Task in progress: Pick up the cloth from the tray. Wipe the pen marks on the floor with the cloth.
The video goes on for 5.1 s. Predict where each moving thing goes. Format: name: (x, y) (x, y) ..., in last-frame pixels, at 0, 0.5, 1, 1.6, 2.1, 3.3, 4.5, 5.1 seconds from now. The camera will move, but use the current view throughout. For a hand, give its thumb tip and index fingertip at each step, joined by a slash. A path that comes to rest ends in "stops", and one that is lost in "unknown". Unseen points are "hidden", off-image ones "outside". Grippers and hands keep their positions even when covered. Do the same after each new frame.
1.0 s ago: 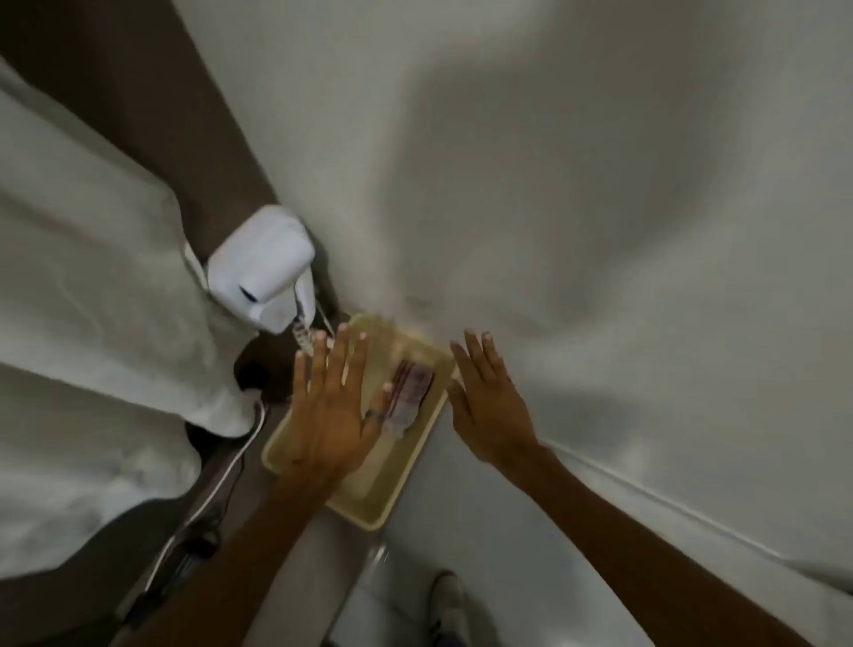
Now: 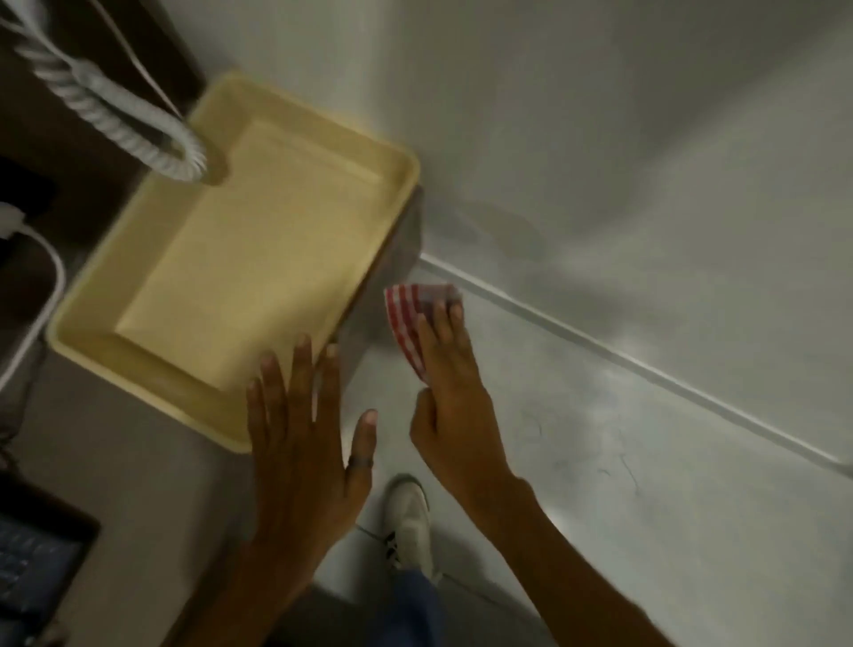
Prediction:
red and white checkered cloth: (418, 327) (598, 507) (653, 474) (620, 458) (650, 455) (574, 433) (564, 408) (517, 470)
left hand: (368, 410)/(322, 344) (496, 466)/(488, 426) (492, 426)/(483, 396) stops
right hand: (432, 385)/(432, 315) (592, 549)/(599, 495) (630, 476)/(658, 468) (599, 460)/(620, 440) (630, 451)/(647, 431) (557, 449)/(557, 419) (538, 405)/(558, 386) (500, 490)/(499, 459)

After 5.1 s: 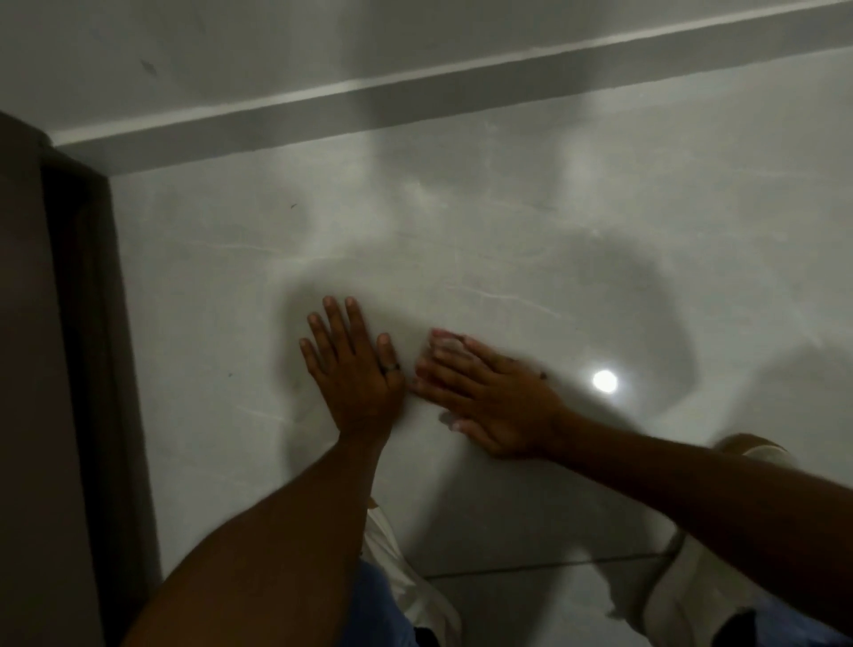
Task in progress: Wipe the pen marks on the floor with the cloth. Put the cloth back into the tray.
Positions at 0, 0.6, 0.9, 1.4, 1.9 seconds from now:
red and white checkered cloth: (460, 368) (504, 226) (544, 220) hidden hidden
right hand: (448, 415)/(418, 372) (485, 263)/(480, 207) (531, 278)/(517, 203) unknown

